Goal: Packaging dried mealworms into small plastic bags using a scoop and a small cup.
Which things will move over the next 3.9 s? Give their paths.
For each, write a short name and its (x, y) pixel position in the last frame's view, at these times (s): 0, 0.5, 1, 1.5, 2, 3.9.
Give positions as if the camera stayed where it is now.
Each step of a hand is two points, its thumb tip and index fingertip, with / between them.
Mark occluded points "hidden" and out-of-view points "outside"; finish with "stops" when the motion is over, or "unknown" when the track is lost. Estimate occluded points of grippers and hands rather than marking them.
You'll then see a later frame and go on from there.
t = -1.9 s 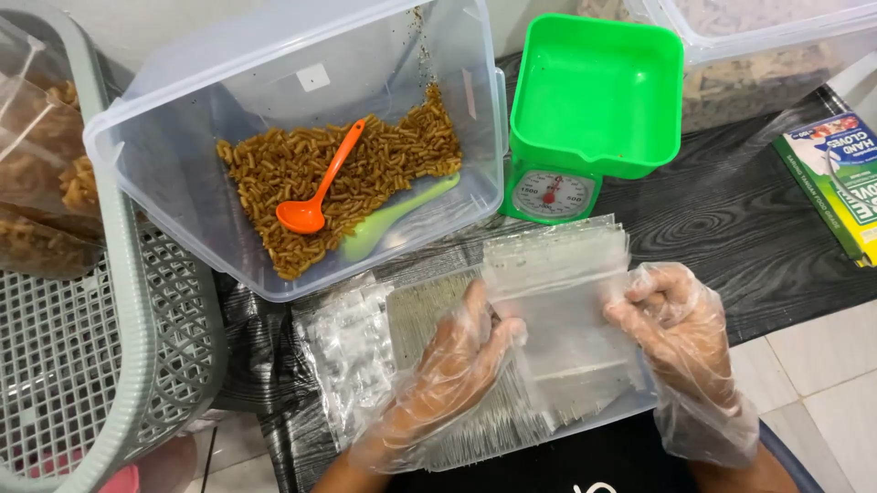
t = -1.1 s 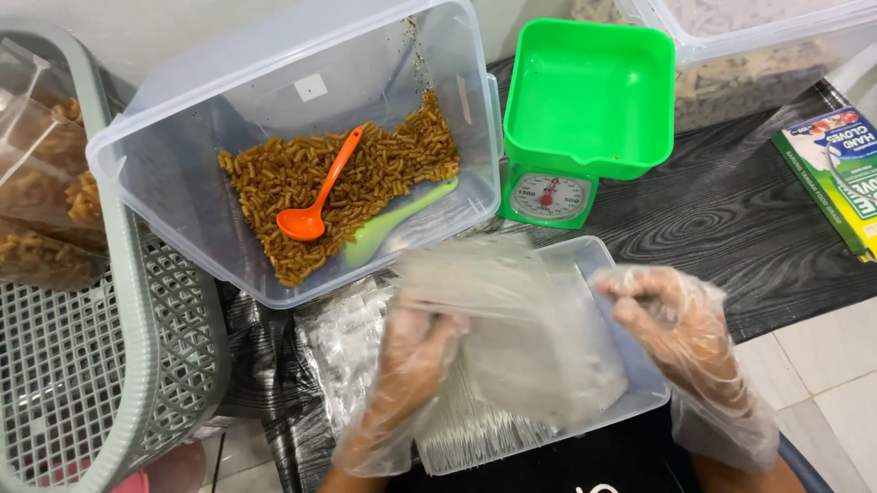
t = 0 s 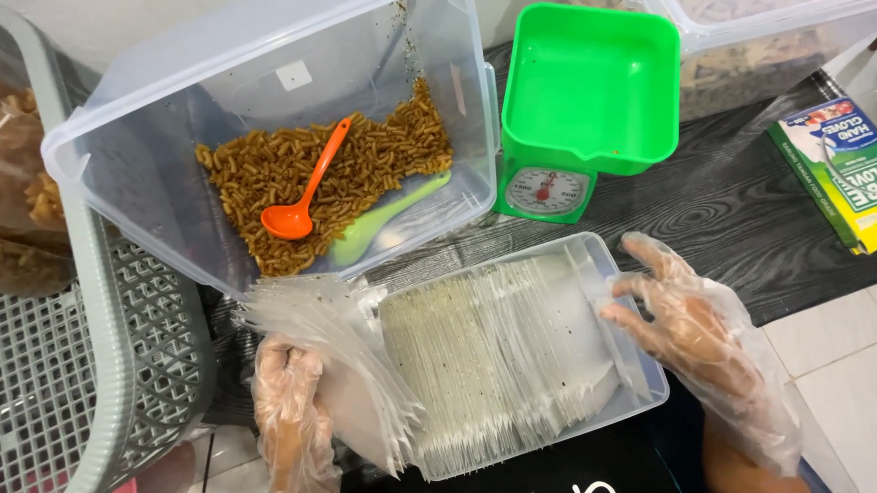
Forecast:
stack of empty clear plastic bags: (337, 364) (347, 366) (384, 377) (450, 387) (359, 381) (357, 371)
single empty clear zip bag: (614, 329) (645, 295) (574, 309) (528, 367) hidden hidden
left hand: (317, 379)/(307, 368) (323, 364)/(322, 349) (361, 371)/(369, 362) (411, 364)/(420, 358) (325, 378)/(333, 348) (318, 384)/(288, 351)
right hand: (672, 275)/(642, 247) (688, 267)/(673, 285) (628, 283)/(621, 296) (567, 376)/(566, 359) (644, 297)/(624, 275) (417, 352)/(402, 320)

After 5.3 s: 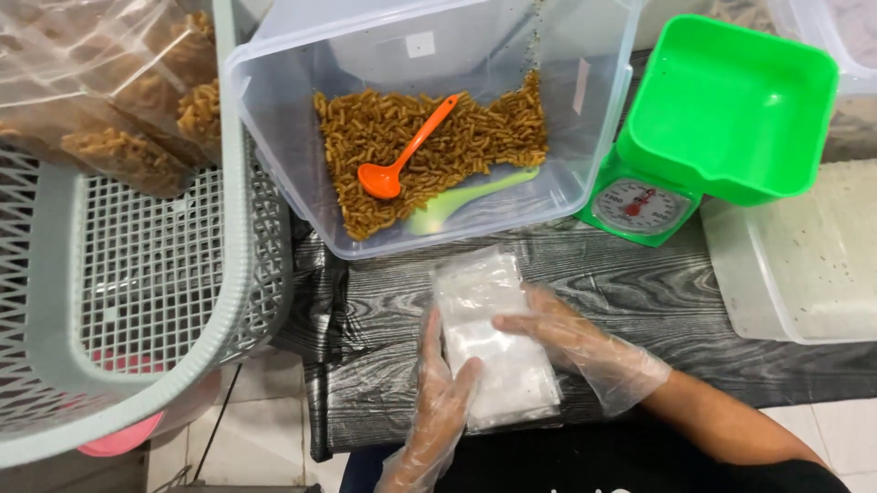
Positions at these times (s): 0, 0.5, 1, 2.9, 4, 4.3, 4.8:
stack of empty clear plastic bags: (493, 338) (602, 290) (655, 273) (653, 286) stops
small clear zip bag for mealworms: hidden hidden hidden (500, 281) (456, 303) (466, 313) (470, 317)
left hand: (478, 357)/(433, 307) (497, 355)/(488, 311) (481, 346)/(480, 316) (443, 309)/(439, 316) (509, 320)/(430, 255) (521, 350)/(441, 263) (527, 365)/(454, 260)
right hand: (492, 322)/(513, 288) (656, 291)/(616, 284) (670, 309)/(624, 261) (613, 312)/(618, 248) (473, 328)/(472, 298) (475, 311)/(481, 296) (483, 317)/(486, 292)

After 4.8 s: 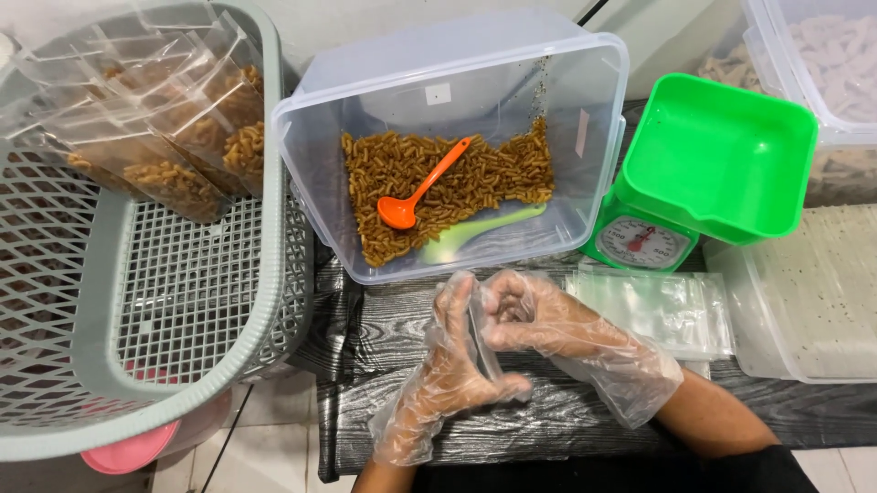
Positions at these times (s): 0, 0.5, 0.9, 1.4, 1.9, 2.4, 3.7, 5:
left hand: (530, 383)/(464, 281) (526, 359)/(461, 284) (459, 320)/(465, 294) (453, 317)/(458, 288) (470, 321)/(471, 285) (468, 323)/(468, 289) (470, 325)/(467, 288) (502, 342)/(457, 271)
right hand: (489, 336)/(493, 313) (484, 316)/(482, 295) (476, 330)/(461, 299) (476, 336)/(462, 307) (470, 349)/(467, 312) (474, 342)/(467, 323) (471, 345)/(468, 322) (481, 337)/(474, 328)

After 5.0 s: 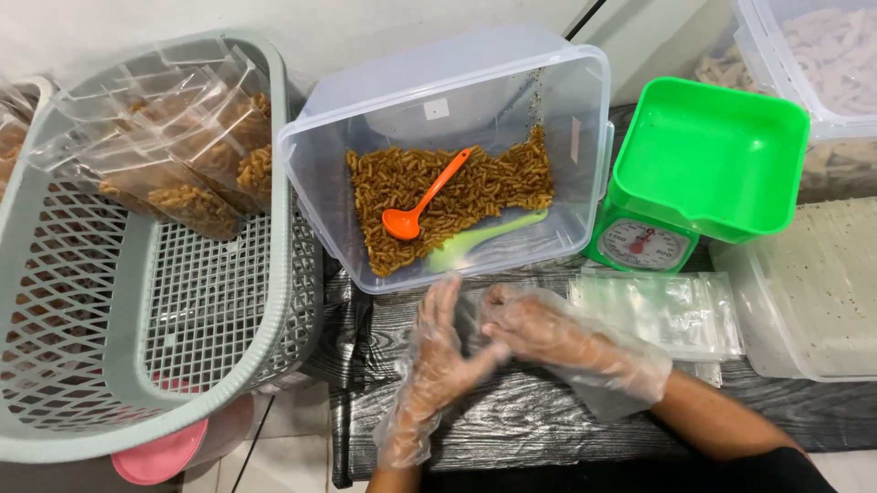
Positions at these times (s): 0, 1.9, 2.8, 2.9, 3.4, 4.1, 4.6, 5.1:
small clear zip bag for mealworms: (473, 329) (449, 358) (433, 332) (431, 332) (438, 332) stops
orange plastic scoop: (421, 204) (421, 204) (416, 200) (416, 200) (494, 185) (431, 196) (439, 188) (444, 223)
left hand: (504, 345)/(459, 278) (472, 327)/(502, 298) (433, 312)/(477, 285) (433, 313)/(477, 286) (441, 313)/(482, 286) (431, 308)/(483, 284) stops
right hand: (485, 341)/(480, 333) (446, 305)/(456, 275) (422, 166)/(433, 170) (420, 170)/(430, 172) (496, 154)/(495, 160) (426, 191)/(431, 197) (450, 174)/(457, 175) (443, 209)/(452, 211)

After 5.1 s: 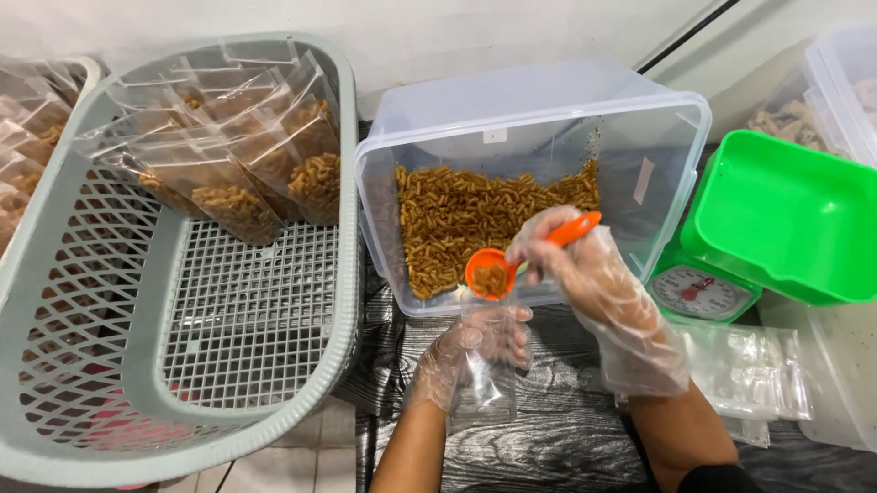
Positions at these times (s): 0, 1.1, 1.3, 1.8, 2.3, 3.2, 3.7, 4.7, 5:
orange plastic scoop: (521, 257) (508, 227) (495, 228) (520, 254) (542, 240) (499, 224) (526, 259) (568, 225) (521, 230)
right hand: (523, 244)/(528, 246) (502, 212)/(505, 219) (502, 213)/(503, 222) (530, 244)/(527, 253) (539, 251)/(534, 252) (503, 215)/(510, 222) (536, 255)/(541, 256) (555, 214)/(564, 218) (507, 222)/(516, 226)

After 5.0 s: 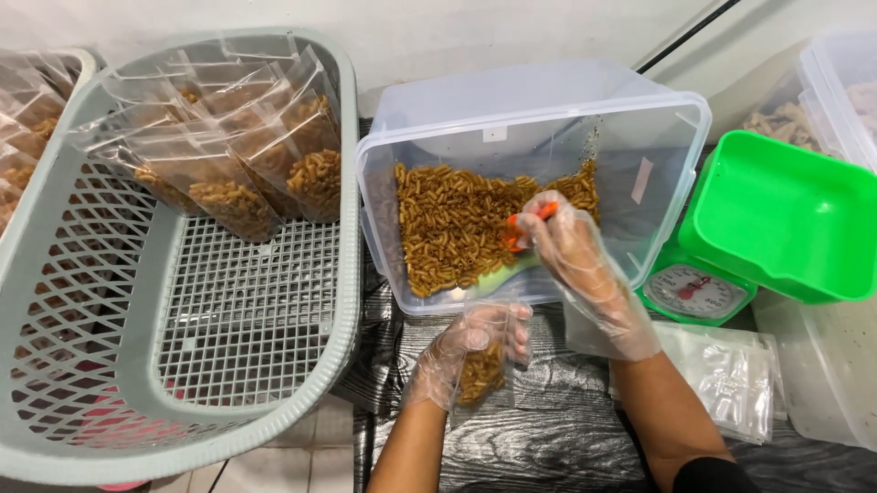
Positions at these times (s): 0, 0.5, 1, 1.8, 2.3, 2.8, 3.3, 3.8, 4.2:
orange plastic scoop: (525, 226) (528, 222) (514, 296) (555, 209) (512, 219) (534, 246) (522, 300) (593, 202) (565, 203)
right hand: (511, 219)/(519, 223) (537, 204)/(547, 207) (533, 280)/(528, 282) (546, 200)/(551, 208) (515, 211)/(517, 219) (549, 242)/(550, 246) (540, 310)/(534, 313) (566, 203)/(576, 209) (566, 193)/(564, 205)

